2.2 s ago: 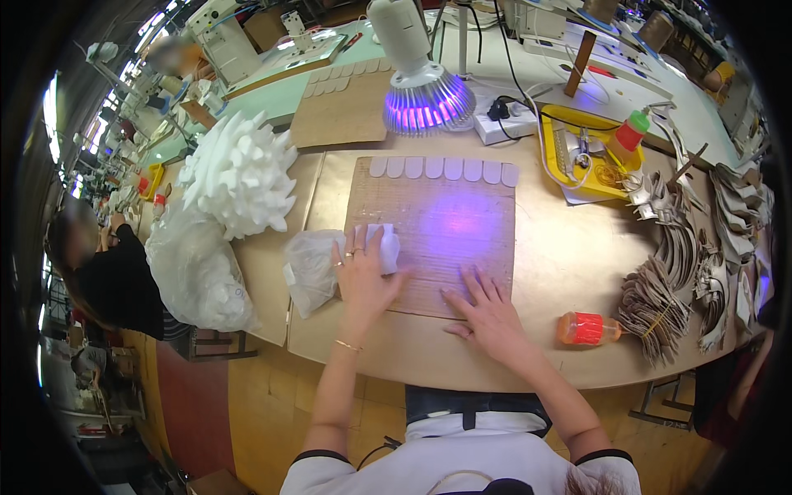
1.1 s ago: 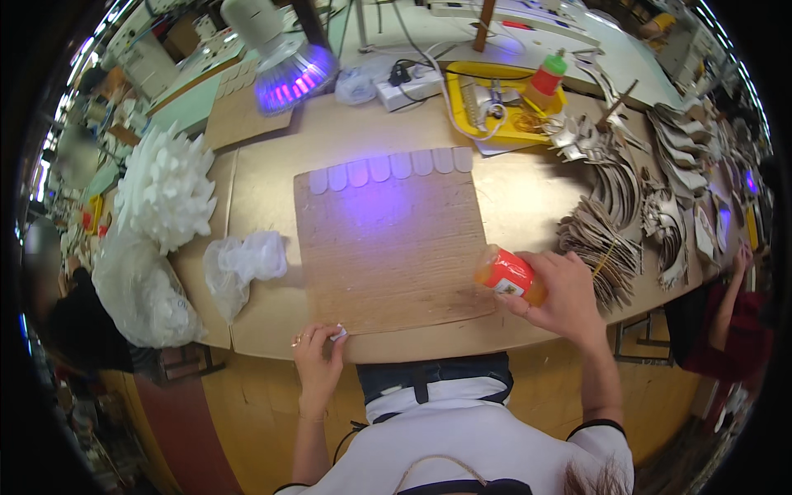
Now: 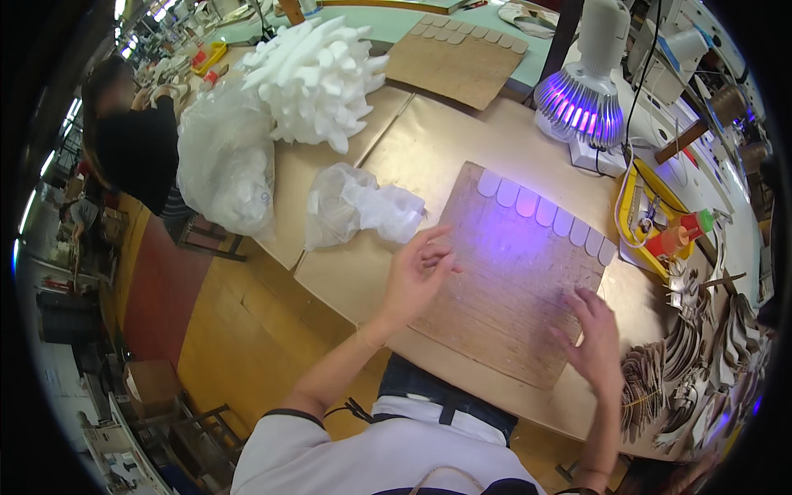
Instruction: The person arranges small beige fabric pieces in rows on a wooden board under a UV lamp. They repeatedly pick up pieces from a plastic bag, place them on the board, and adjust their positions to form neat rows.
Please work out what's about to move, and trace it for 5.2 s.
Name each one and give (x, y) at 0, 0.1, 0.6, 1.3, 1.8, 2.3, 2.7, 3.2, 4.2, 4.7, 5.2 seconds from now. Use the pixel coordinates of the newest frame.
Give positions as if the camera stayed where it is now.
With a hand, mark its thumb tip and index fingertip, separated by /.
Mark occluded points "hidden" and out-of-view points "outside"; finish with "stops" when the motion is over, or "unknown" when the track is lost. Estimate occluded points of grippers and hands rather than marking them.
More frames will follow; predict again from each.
small translucent plastic bag: (359, 208) (359, 208) (359, 208) (359, 208) (359, 208) (367, 215) (378, 252) (391, 266) (432, 279) (427, 284) (395, 261)
small pale scrap: (458, 257) (481, 253) (565, 288) (644, 227) hidden hidden hidden hidden hidden hidden hidden
left hand: (451, 257)/(450, 228) (470, 256)/(466, 221) (487, 306)/(493, 280) (383, 259)/(385, 246) (412, 261)/(415, 245) (399, 232)/(392, 216) (455, 307)/(453, 286) (482, 339)/(484, 302) (365, 248)/(327, 222) (352, 239)/(363, 239) (339, 230)/(325, 220)
right hand: (559, 329)/(573, 290) (546, 329)/(565, 294) (568, 294)/(570, 286) (645, 240)/(648, 234) (653, 243)/(658, 238) (474, 282)/(466, 270) (451, 320)/(455, 309) (441, 312)/(431, 280) (436, 292)/(433, 277) (405, 279)/(410, 252) (388, 263)/(394, 237)

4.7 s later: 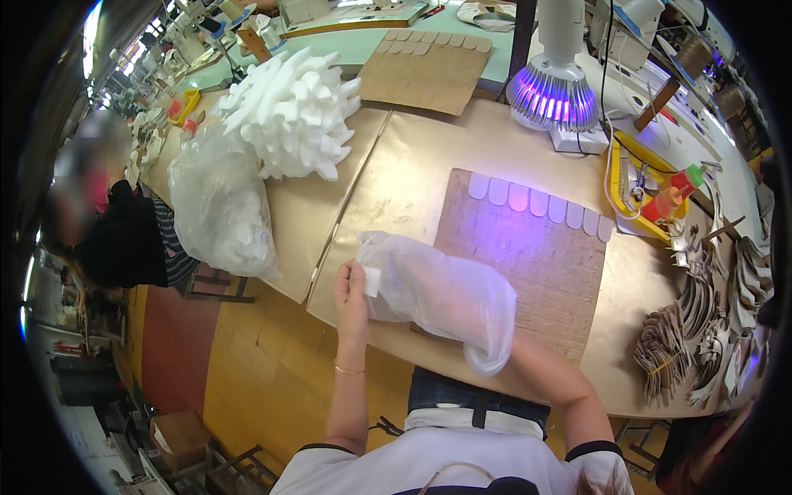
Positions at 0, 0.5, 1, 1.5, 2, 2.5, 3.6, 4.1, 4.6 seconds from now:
small translucent plastic bag: (436, 295) (402, 278) (395, 254) (380, 240) (380, 246) (388, 238) (402, 244) (408, 237) (369, 236)
left hand: (355, 264)/(366, 262) (340, 257)/(326, 250) (338, 231)/(340, 227) (326, 226)/(325, 224) (327, 235)/(323, 229) (328, 239)/(329, 233) (347, 221)/(343, 216) (362, 226)/(366, 226) (302, 223)/(311, 227)
right hand: (413, 293)/(413, 266) (394, 281)/(395, 255) (382, 261)/(385, 235) (376, 256)/(377, 229) (382, 246)/(383, 218) (396, 242)/(397, 214) (408, 238)/(407, 224) (385, 237)/(379, 227) (374, 218)/(380, 213)

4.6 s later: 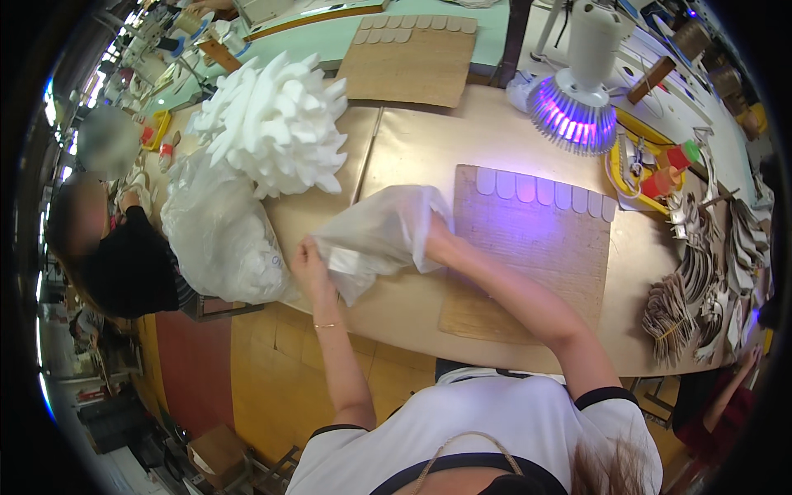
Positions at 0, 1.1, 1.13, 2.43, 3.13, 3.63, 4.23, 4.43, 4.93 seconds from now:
stack of beige fabric pieces: hidden (453, 269) (452, 274) (432, 240) (467, 283) (488, 282) (496, 272) (499, 266) (498, 246)
beige fabric piece: hidden hidden hidden (579, 258) (575, 290) (520, 260) (505, 216) stops
left hand: (307, 236)/(318, 237) (380, 261)/(428, 244) (392, 258)/(440, 244) (442, 243)/(440, 226) (476, 285)/(479, 274) (499, 280)/(503, 271) (501, 267)/(506, 257) (506, 262)/(511, 253) (503, 247)/(504, 237)
right hand: (382, 223)/(387, 216) (450, 255)/(445, 236) (453, 264)/(444, 242) (573, 256)/(577, 252) (576, 302)/(574, 288) (524, 261)/(526, 250) (508, 205)/(513, 204) (509, 208)/(517, 204) (511, 205)/(515, 196)

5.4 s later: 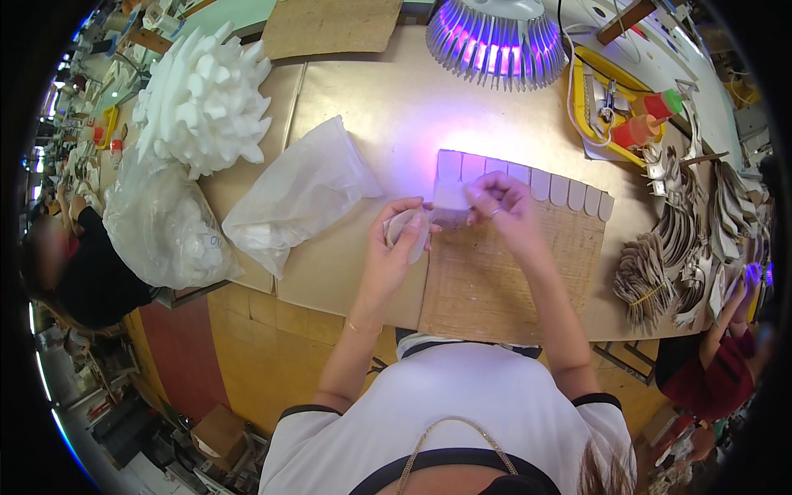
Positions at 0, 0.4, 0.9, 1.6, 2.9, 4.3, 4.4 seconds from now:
stack of beige fabric pieces: (406, 231) (426, 256) (378, 237) (403, 242) (391, 350) (446, 364) (448, 365)
beige fabric piece: (450, 198) (442, 243) (449, 200) stops
left hand: (423, 218)/(426, 204) (443, 250)/(443, 247) (353, 218)/(369, 208) (372, 215)/(386, 210) (428, 333)/(408, 308) (476, 362)/(471, 378) (475, 363)/(474, 380)
right hand: (465, 195)/(464, 197) (457, 235)/(465, 220) (455, 191)/(463, 194) (468, 212)/(476, 207) (477, 296)/(474, 286) (494, 309)/(489, 286) (492, 308)/(488, 286)

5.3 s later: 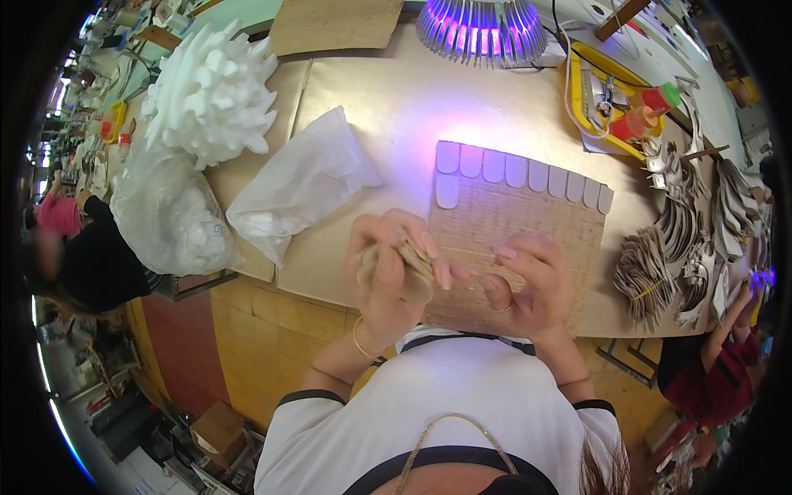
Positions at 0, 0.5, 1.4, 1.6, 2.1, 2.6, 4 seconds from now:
stack of beige fabric pieces: (398, 267) (418, 252) (421, 251) (423, 252) (427, 242) (444, 243) (450, 239)
beige fabric piece: hidden hidden (453, 228) (449, 233) (470, 220) (471, 196) (471, 193)
left hand: (389, 254)/(392, 247) (387, 221)/(410, 215) (434, 240)/(437, 233) (438, 244)/(444, 236) (446, 231)/(446, 230) (458, 231)/(456, 211) (464, 220)/(469, 205)
right hand: (474, 272)/(489, 254) (464, 263)/(475, 256) (466, 240)/(465, 218) (462, 244)/(459, 228) (492, 219)/(488, 219) (485, 187)/(492, 190) (477, 233)/(478, 221)

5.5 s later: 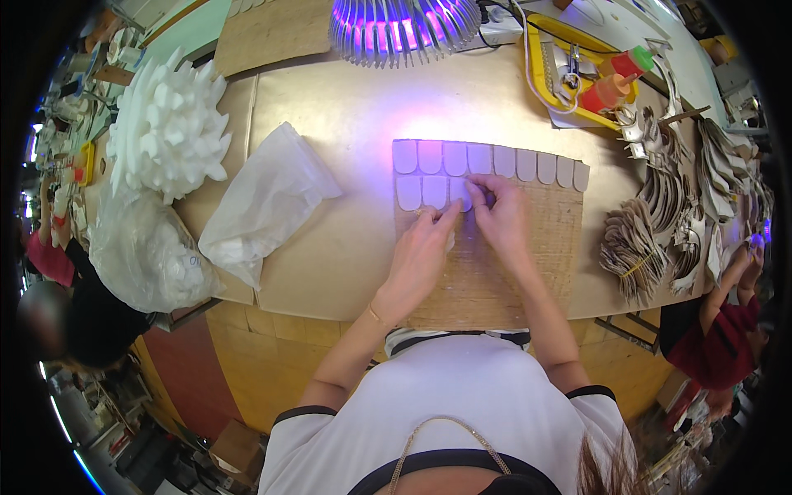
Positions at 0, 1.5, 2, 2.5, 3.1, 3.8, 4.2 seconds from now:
stack of beige fabric pieces: (447, 241) (424, 227) (457, 233) (456, 235) (454, 238) (460, 242) (488, 255)
beige fabric piece: hidden hidden hidden hidden (467, 214) (479, 222) (516, 201)
left hand: (439, 236)/(456, 204) (436, 215)/(444, 202) (461, 237)/(476, 205) (461, 231)/(474, 204) (448, 206)/(471, 192) (478, 228)/(479, 205) (484, 248)/(498, 225)
right hand: (472, 186)/(473, 183) (500, 200)/(503, 205) (491, 189)/(500, 197) (487, 189)/(504, 192) (472, 225)/(478, 212) (502, 220)/(505, 215) (529, 193)/(528, 188)

